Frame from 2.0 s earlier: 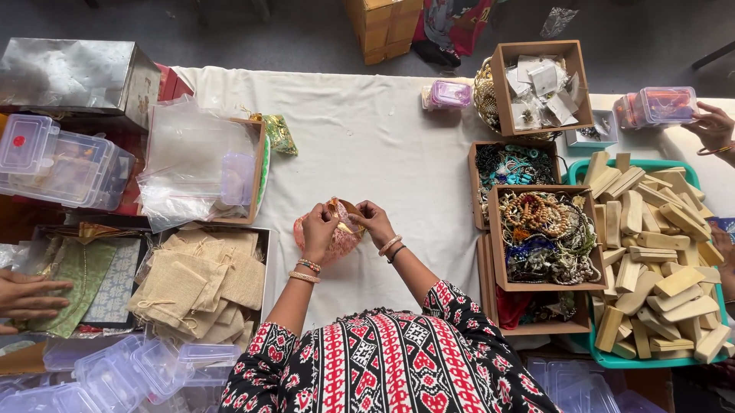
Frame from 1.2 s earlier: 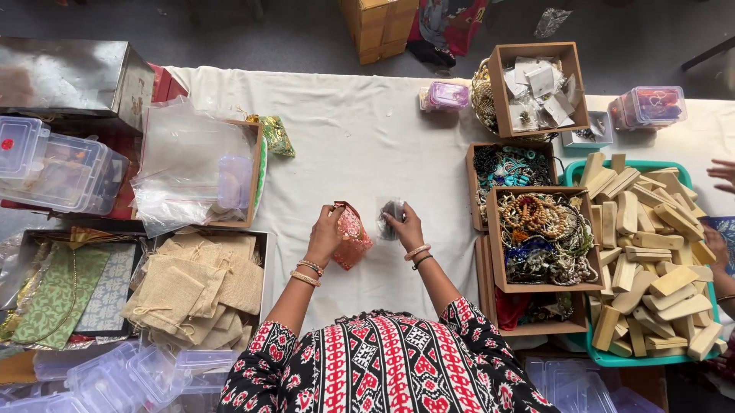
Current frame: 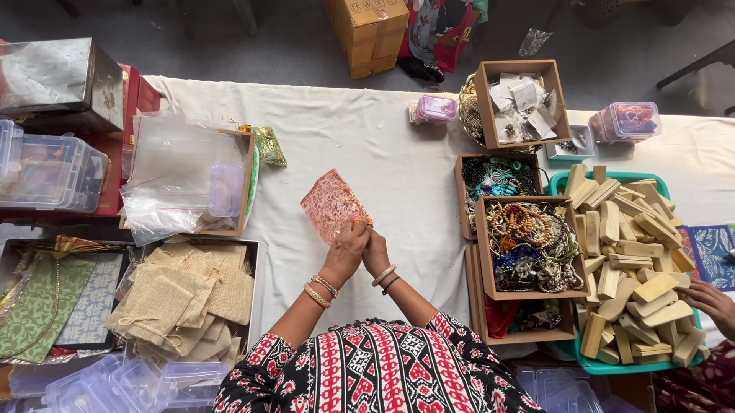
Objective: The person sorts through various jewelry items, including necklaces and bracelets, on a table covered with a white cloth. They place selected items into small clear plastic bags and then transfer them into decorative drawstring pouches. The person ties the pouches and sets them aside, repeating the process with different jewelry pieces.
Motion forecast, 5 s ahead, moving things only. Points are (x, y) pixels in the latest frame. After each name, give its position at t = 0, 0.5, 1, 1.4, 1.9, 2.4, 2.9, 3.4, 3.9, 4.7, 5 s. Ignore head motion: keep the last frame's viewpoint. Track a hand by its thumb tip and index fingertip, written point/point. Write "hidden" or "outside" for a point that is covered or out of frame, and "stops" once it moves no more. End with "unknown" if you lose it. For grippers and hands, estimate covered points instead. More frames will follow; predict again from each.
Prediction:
orange and gold drawstring pouch: (334, 205) (341, 189) (330, 203) (347, 200) (360, 197) (347, 223) (344, 230) (349, 229) (350, 233) (346, 226) (346, 222)
left hand: (360, 240)/(368, 227) (358, 236)/(365, 217) (351, 220)/(354, 214) (359, 239)/(364, 231) (346, 238)/(345, 232) (360, 262)/(360, 258) (360, 267)/(361, 262) (359, 267)/(358, 261) (350, 269)/(336, 254) (342, 251)/(341, 236) (333, 239)/(335, 235)
right hand: (358, 236)/(358, 231) (369, 223)/(363, 216) (357, 227)/(359, 228) (359, 228)/(357, 226) (376, 219)/(370, 213) (369, 219)/(352, 217) (357, 219)/(344, 223) (367, 252)/(359, 248) (377, 248)/(377, 233) (376, 240)/(373, 234) (378, 233)/(377, 229)

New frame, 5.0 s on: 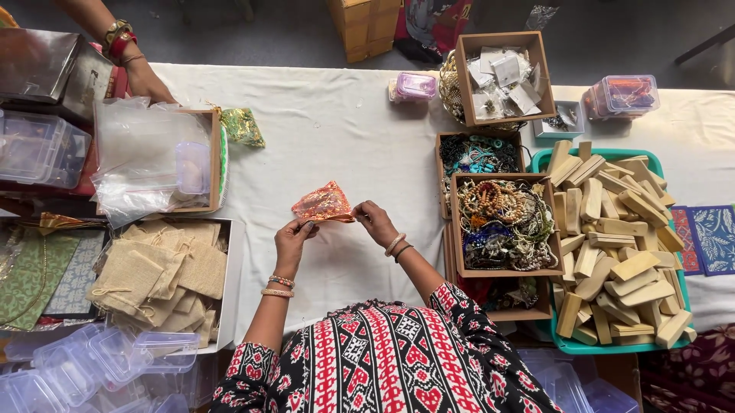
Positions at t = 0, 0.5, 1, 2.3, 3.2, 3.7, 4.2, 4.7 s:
orange and gold drawstring pouch: (324, 205) (322, 203) (338, 201) (327, 210) (331, 215) (315, 230) (273, 159) (261, 141)
left hand: (310, 222)/(313, 218) (305, 216)/(307, 216) (345, 209)/(344, 203) (318, 211)/(314, 204) (312, 213)/(310, 207) (300, 213)/(300, 210) (253, 152)/(257, 153) (246, 133)/(249, 132)
right hand: (357, 216)/(355, 212) (357, 213)/(354, 208) (358, 197)/(353, 195) (333, 200)/(333, 199) (323, 192)/(320, 192) (319, 214)/(311, 210) (288, 154)/(288, 148) (273, 141)/(274, 128)

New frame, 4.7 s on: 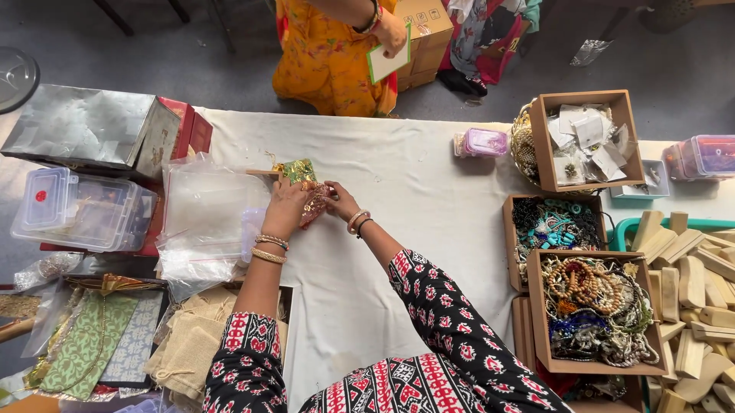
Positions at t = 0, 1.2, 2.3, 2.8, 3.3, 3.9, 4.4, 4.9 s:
black bead necklace: hidden hidden hidden (574, 208) (604, 215) (622, 236) (520, 273) (440, 301)
left hand: (301, 200)/(304, 199) (300, 218)/(304, 210) (375, 335)/(374, 321) (377, 336)/(378, 322) (376, 335)/(376, 323) (448, 310)/(448, 301) (529, 302)/(524, 253) (433, 302)/(439, 302)
right hand: (322, 199)/(322, 184) (378, 255)/(374, 256) (524, 211)/(536, 214) (565, 212)/(566, 205) (609, 211)/(610, 203) (615, 239)/(616, 222) (532, 282)/(541, 272) (558, 250)/(550, 234)

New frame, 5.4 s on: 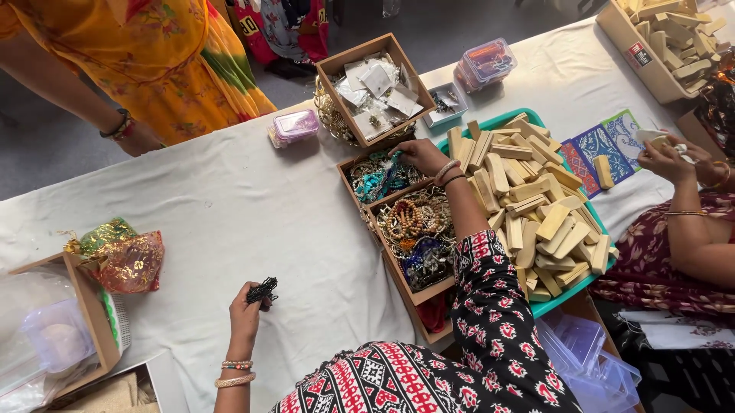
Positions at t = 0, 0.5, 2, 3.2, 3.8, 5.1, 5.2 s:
black bead necklace: (262, 293) (271, 298) (292, 306) (292, 306) (325, 269) hidden hidden
turquoise bead necklace: (378, 178) (387, 171) (351, 184) (275, 258) (244, 291) (250, 305) (251, 303)
left hand: (260, 295)/(264, 288) (268, 300)/(271, 293) (353, 175)/(361, 172) (255, 252)/(265, 245) (219, 290)/(229, 285) (191, 302)/(197, 298) (180, 308)/(185, 302)
right hand: (398, 159)/(390, 153) (402, 142)/(400, 142) (367, 175)/(362, 159) (295, 264)/(291, 267) (323, 272)/(319, 260) (293, 269)/(259, 287) (297, 266)/(261, 283)

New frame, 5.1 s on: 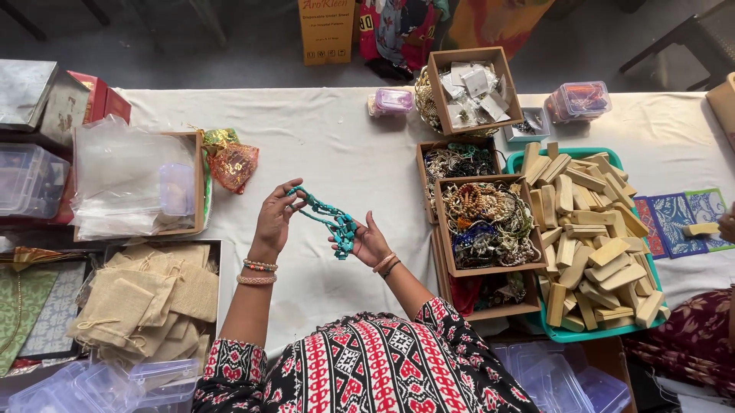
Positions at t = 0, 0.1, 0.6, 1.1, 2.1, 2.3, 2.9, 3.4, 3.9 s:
turquoise bead necklace: (331, 220) (331, 220) (325, 218) (308, 215) (313, 222) (323, 230) (332, 224) stops
left hand: (293, 195)/(299, 193) (280, 199)/(286, 195) (284, 213)/(284, 183) (316, 191)/(323, 181) (114, 319)/(116, 312) (48, 359)/(49, 354) (74, 325)/(65, 319) (32, 252)/(25, 260) (96, 178)/(73, 168)
right hand: (370, 209)/(335, 216) (374, 207)/(339, 212) (375, 199)/(348, 201) (337, 213)/(332, 203) (332, 189)/(325, 198) (328, 207)/(326, 207) (338, 235)/(333, 225) stops

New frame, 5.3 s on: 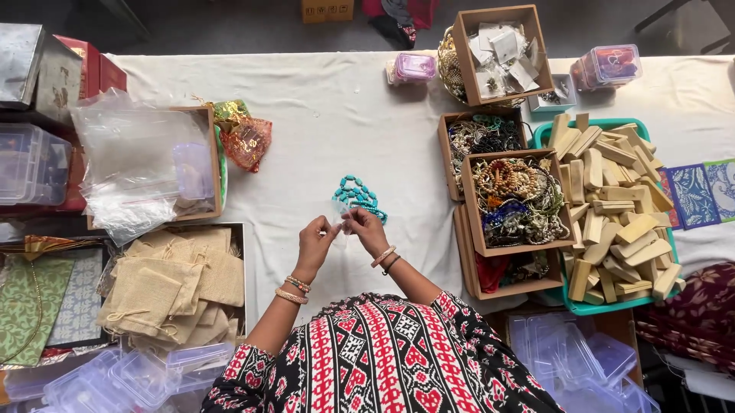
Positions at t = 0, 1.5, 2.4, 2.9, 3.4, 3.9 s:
turquoise bead necklace: (358, 198) (375, 200) (368, 197) (360, 194) (355, 206) (353, 205)
small clear plastic bag: (334, 215) (330, 216) (342, 210) (346, 206) (354, 208) (354, 206)
left hand: (339, 226)/(326, 233) (320, 224)/(333, 221) (341, 219)/(344, 215) (346, 217)/(354, 211) (351, 219)/(352, 215) (349, 212)/(349, 208)
right hand: (346, 219)/(343, 217) (385, 198)/(371, 187) (372, 188)/(367, 183) (358, 199)/(357, 190) (363, 199)/(362, 196) (379, 199)/(374, 185)

